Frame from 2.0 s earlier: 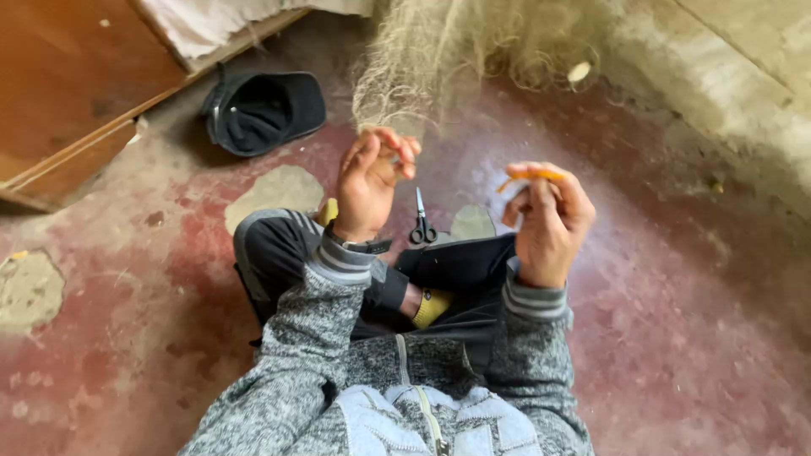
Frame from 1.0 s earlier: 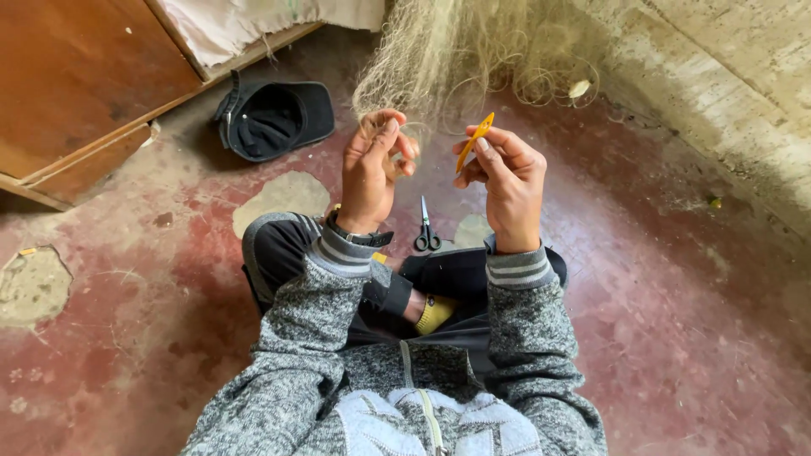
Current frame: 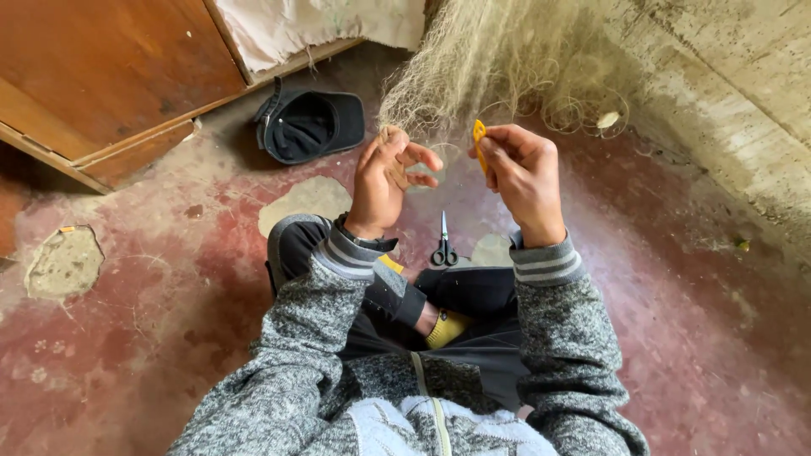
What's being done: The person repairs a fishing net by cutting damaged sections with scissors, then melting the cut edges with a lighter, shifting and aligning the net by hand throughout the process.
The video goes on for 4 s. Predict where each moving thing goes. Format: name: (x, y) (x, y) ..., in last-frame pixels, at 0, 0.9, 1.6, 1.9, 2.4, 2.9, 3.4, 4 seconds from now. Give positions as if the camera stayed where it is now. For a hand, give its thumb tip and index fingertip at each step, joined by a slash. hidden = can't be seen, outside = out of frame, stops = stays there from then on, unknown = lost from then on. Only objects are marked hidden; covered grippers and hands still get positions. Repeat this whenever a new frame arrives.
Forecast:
pale fishing net: (469, 57) (466, 71) (470, 74) (469, 74) (487, 50) (474, 79) (472, 83) (503, 70)
orange netting needle: (480, 143) (498, 169) (505, 179) (504, 183) (545, 161) (481, 183) (475, 200) (531, 235)
left hand: (396, 136)/(402, 148) (386, 136)/(391, 151) (400, 170)/(411, 175) (394, 152)/(414, 152) (358, 128)/(384, 126) (393, 158)/(418, 160) (404, 163)/(428, 160) (381, 148)/(400, 145)
right hand: (482, 142)/(476, 137) (507, 165)/(497, 167) (514, 174)/(503, 175) (512, 177)/(503, 179) (553, 155)/(547, 160) (492, 181)/(485, 181) (485, 200)/(476, 198) (540, 234)/(533, 228)

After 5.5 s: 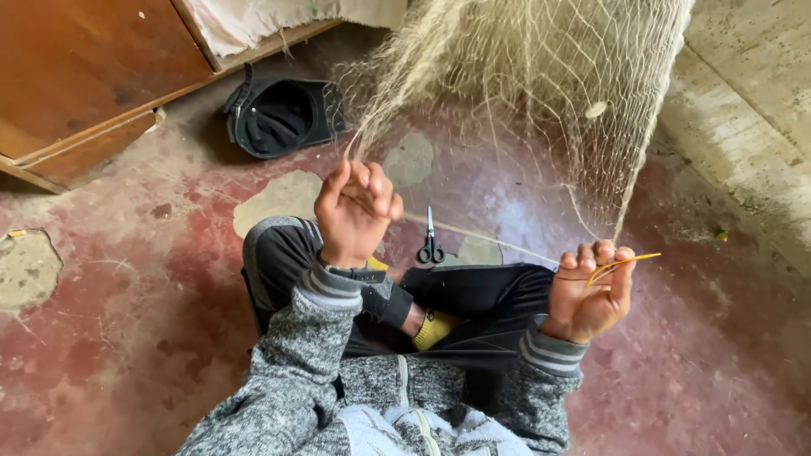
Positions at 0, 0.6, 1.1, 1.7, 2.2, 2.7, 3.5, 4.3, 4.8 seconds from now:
pale fishing net: (520, 70) (534, 80) (532, 74) (520, 78) (510, 88) (509, 72) (538, 83) (578, 42) outside
orange netting needle: (618, 263) (644, 265) (637, 257) (627, 255) (616, 265) (604, 265) (513, 276) (529, 263) (477, 219)
left hand: (341, 166)/(364, 183) (345, 195)/(365, 191) (310, 183)/(340, 185) (293, 178)/(327, 180) (266, 185)/(309, 186) (299, 185)/(322, 168) (488, 162)/(494, 144) (439, 107)/(559, 107) (331, 44)/(460, 44)
right hand: (629, 267)/(622, 258) (652, 266)/(646, 259) (642, 259)/(637, 251) (635, 257)/(624, 250) (626, 269)/(616, 260) (611, 268)/(601, 261) (525, 275)/(512, 269) (545, 255)/(533, 253) (481, 214)/(472, 215)

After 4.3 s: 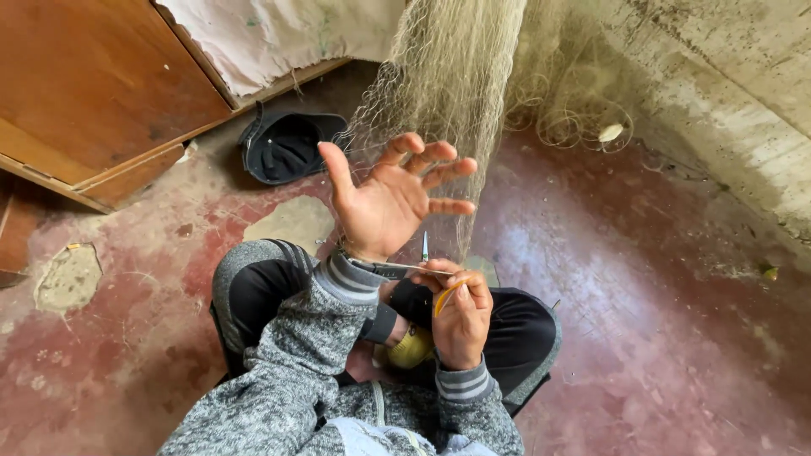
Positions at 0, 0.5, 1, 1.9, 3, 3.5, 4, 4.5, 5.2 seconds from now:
pale fishing net: (456, 82) outside outside outside outside outside outside outside outside
orange netting needle: (445, 296) (411, 262) (391, 150) (514, 172) (449, 65) (481, 82) (507, 86) (498, 90) (481, 87)
left hand: (319, 147)/(418, 146) (236, 95)/(327, 91) (179, 82)/(273, 66) (191, 54)/outside (310, 94)/(359, 73) (276, 6)/(291, 33) (310, 0)/(325, 22) (247, 10)/(276, 38) (248, 56)/(289, 93)
right hand: (460, 289)/(450, 286) (401, 245)/(395, 246) (364, 136)/(361, 138) (511, 162)/(501, 161) (442, 40)/(435, 49) (474, 60)/(468, 67) (503, 65)/(499, 73) (496, 75)/(492, 82) (478, 68)/(476, 75)

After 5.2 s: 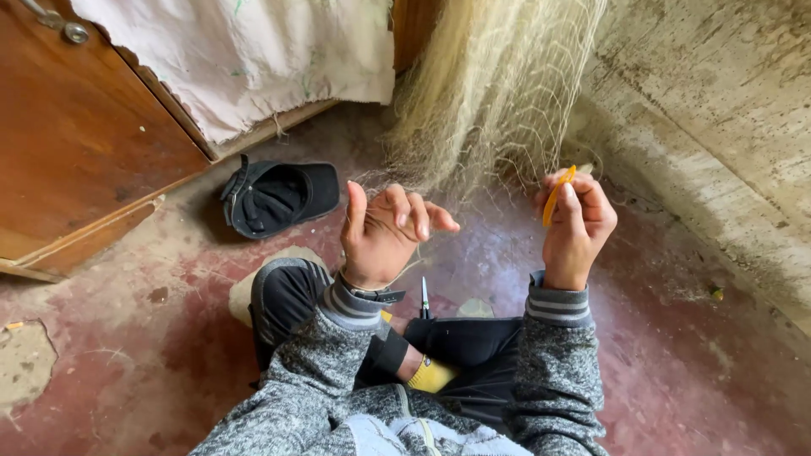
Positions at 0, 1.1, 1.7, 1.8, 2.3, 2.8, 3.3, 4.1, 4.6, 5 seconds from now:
pale fishing net: (501, 82) (478, 103) (466, 99) (461, 97) (443, 103) (433, 115) (441, 118) (428, 119) (410, 120) (410, 121)
orange netting needle: (556, 194) hidden (536, 443) stops
black-handled scissors: (424, 303) (424, 303) (424, 303) (424, 303) (429, 284) (395, 314) (406, 323) (481, 255) (443, 230) (443, 232)
left hand: (347, 185)/(397, 228) (355, 198)/(379, 231) (340, 191)/(382, 181) (335, 192)/(376, 191) (325, 191)/(363, 196) (321, 192)/(357, 192) (319, 190)/(355, 193) (322, 204)/(372, 211) (324, 231)/(377, 227) (322, 238)/(374, 232)
right hand: (568, 187)/(561, 190) (514, 452)/(518, 441) (460, 266)/(485, 237) (443, 272)/(458, 245) (423, 293)/(437, 297) (395, 310)/(393, 305) (415, 322)/(408, 316) (505, 292)/(504, 248) (480, 268)/(470, 221) (478, 270)/(467, 224)

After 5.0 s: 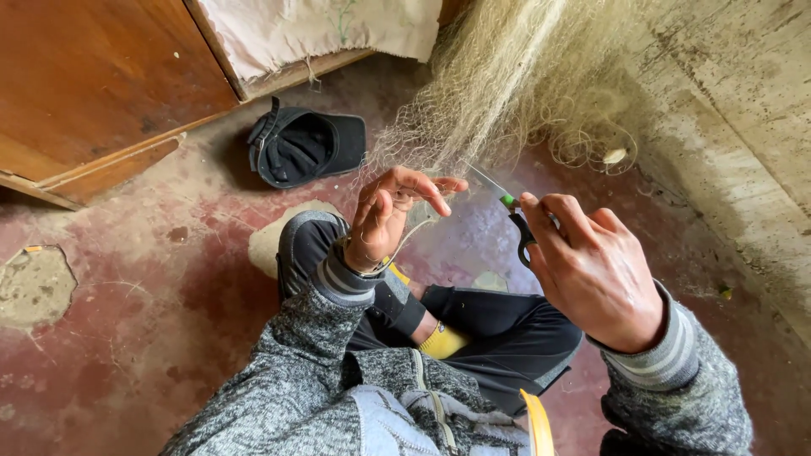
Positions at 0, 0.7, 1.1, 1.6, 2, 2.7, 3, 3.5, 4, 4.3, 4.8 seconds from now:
pale fishing net: (494, 76) (501, 66) (510, 66) (524, 74) (548, 84) (571, 78) (580, 71) (569, 68) (573, 71) (567, 75) (547, 90)
black-handled scissors: (509, 204) (563, 224) (458, 261) (470, 279) stops
left hand: (382, 196)/(431, 196) (349, 157)/(405, 173) (358, 153)/(407, 161) (403, 168)/(438, 180) (435, 190)/(448, 163) (537, 159)/(554, 135) (469, 136)/(498, 127) (403, 160)/(490, 125) (386, 187)/(503, 147) (387, 213)/(485, 168) (379, 199)/(484, 220)
right hand: (528, 248)/(525, 198) (571, 270)/(576, 218) (468, 277)/(465, 263) (531, 180)/(491, 162) (558, 196)/(546, 181) (559, 218)/(546, 217) (551, 217)/(540, 216) (550, 214)/(537, 209) (543, 210)/(528, 204) (539, 206)/(525, 204) (531, 203)/(520, 196)

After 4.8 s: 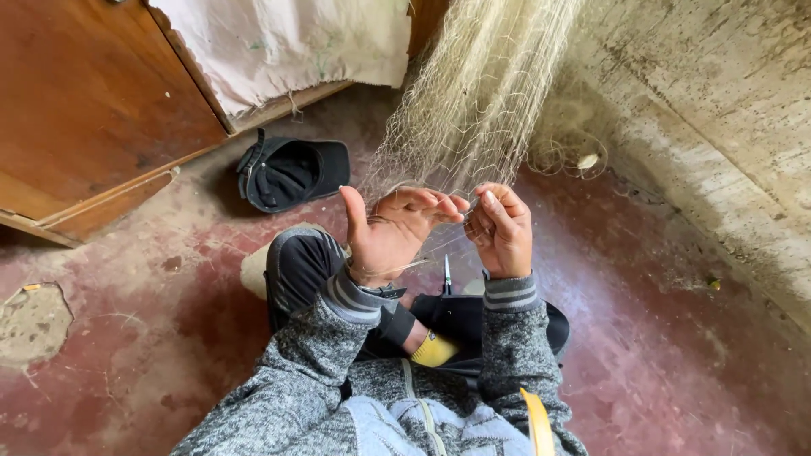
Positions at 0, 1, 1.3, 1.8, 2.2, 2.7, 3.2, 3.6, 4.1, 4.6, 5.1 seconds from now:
pale fishing net: (482, 89) (464, 106) (453, 87) (450, 76) (455, 71) (454, 85) (441, 92) (429, 91) (431, 97) (436, 97) (444, 93)
orange netting needle: (540, 423) (509, 234) (478, 239) (450, 243) (444, 279) (433, 343) (464, 309) (480, 289) (466, 282) stops
black-handled scissors: (447, 279) (447, 279) (447, 279) (439, 252) (404, 345) (427, 326) (416, 289) (395, 246) (382, 229) (393, 235) (396, 244)
left hand: (341, 193)/(435, 202) (335, 207)/(423, 224) (315, 203)/(402, 217) (308, 192)/(392, 207) (302, 186)/(383, 200) (306, 180)/(387, 200) (298, 176)/(375, 202) (308, 202)/(384, 220) (321, 224)/(389, 229) (323, 233)/(391, 230) (317, 225)/(389, 232)
right hand: (489, 194)/(479, 190) (506, 234)/(502, 235) (450, 267)/(463, 265) (443, 247)/(442, 254) (409, 359)/(395, 382) (440, 324)/(423, 363) (458, 327)/(429, 283) (448, 296)/(441, 241) (462, 282)/(440, 228) stops

